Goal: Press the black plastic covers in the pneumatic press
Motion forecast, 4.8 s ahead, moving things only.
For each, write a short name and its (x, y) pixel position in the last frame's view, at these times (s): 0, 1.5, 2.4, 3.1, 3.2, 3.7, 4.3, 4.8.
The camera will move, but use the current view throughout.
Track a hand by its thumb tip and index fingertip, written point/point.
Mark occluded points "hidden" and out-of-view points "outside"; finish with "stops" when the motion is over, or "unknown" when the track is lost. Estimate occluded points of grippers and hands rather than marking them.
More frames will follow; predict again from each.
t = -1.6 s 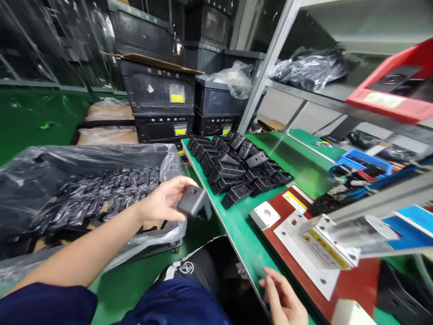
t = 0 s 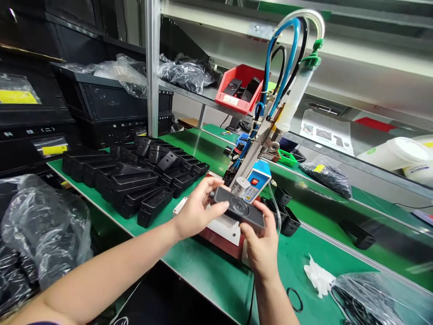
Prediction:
black ribbed plastic cover: (238, 208) (244, 184) stops
black rubber ring: (294, 300) hidden (297, 300) (245, 182) stops
left hand: (228, 203)/(224, 186) (233, 173)/(237, 175) (182, 203)/(184, 198) (185, 202)/(190, 201) (185, 202)/(190, 201) (185, 202)/(190, 203) (186, 204)/(190, 206) (184, 206)/(188, 208)
right hand: (242, 219)/(253, 203) (250, 193)/(251, 182) (290, 295)/(294, 301) (247, 183)/(247, 187) (246, 181)/(246, 187) (237, 187)/(240, 174) (252, 229)/(251, 215) (256, 264)/(255, 251)

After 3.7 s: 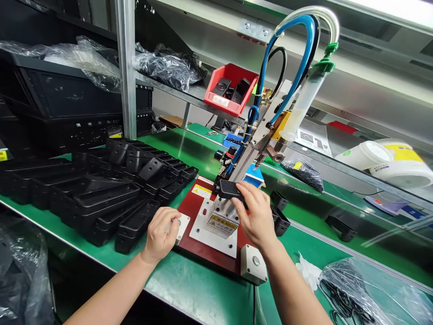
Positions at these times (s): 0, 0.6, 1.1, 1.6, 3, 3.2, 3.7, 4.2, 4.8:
right hand: (235, 198)/(237, 183) (251, 242)/(251, 228) (256, 277)/(254, 264) (258, 269)/(256, 263) (270, 263)/(266, 266) stops

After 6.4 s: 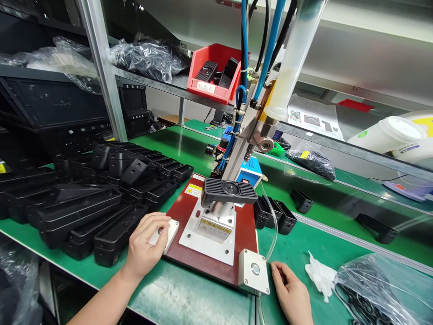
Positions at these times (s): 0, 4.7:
left hand: (165, 227)/(170, 227) (161, 235)/(158, 233)

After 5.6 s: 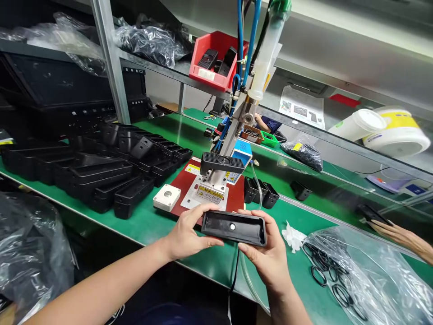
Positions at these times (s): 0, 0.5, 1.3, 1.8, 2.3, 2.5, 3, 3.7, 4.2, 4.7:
black hollow plastic housing: (233, 227) (224, 267) (226, 232) (233, 172) (228, 158) stops
left hand: (222, 244)/(217, 208) (232, 277)/(251, 251) (222, 254)/(222, 221) (231, 184)/(227, 157) (226, 162)/(224, 147) (226, 169)/(225, 145) (223, 158)/(222, 147) (217, 146)/(221, 147) stops
right hand: (240, 241)/(252, 214) (242, 237)/(223, 238) (240, 243)/(245, 220) (243, 182)/(254, 159) (240, 166)/(243, 151) (240, 169)/(247, 150) (240, 163)/(242, 151) (246, 154)/(235, 150) (249, 157)/(237, 150) (249, 152)/(235, 151)

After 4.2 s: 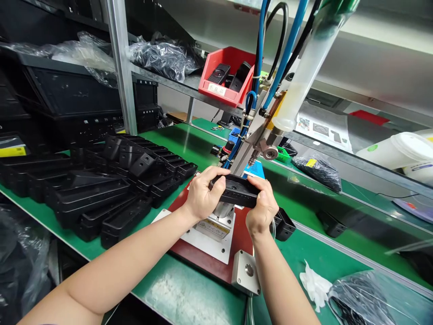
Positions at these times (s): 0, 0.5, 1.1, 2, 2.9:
black ribbed plastic cover: (235, 198) (237, 197) (236, 196) hidden (224, 318)
black hollow plastic housing: (235, 188) (237, 187) (236, 187) (248, 244) (230, 313)
left hand: (223, 177)/(230, 174) (222, 177)/(228, 174) (221, 182)/(228, 177) (234, 254)/(238, 217) outside/(237, 281)
right hand: (263, 190)/(248, 179) (263, 184)/(246, 179) (265, 179)/(244, 177) (305, 228)/(271, 218) (258, 299)/(237, 290)

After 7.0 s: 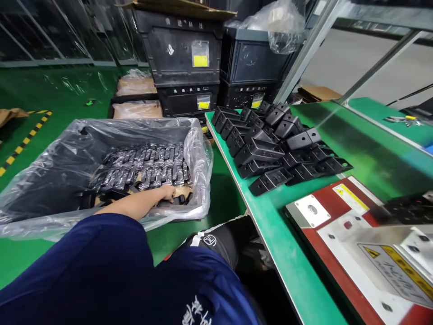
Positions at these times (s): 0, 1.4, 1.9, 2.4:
black ribbed plastic cover: hidden (174, 197) (214, 196) outside

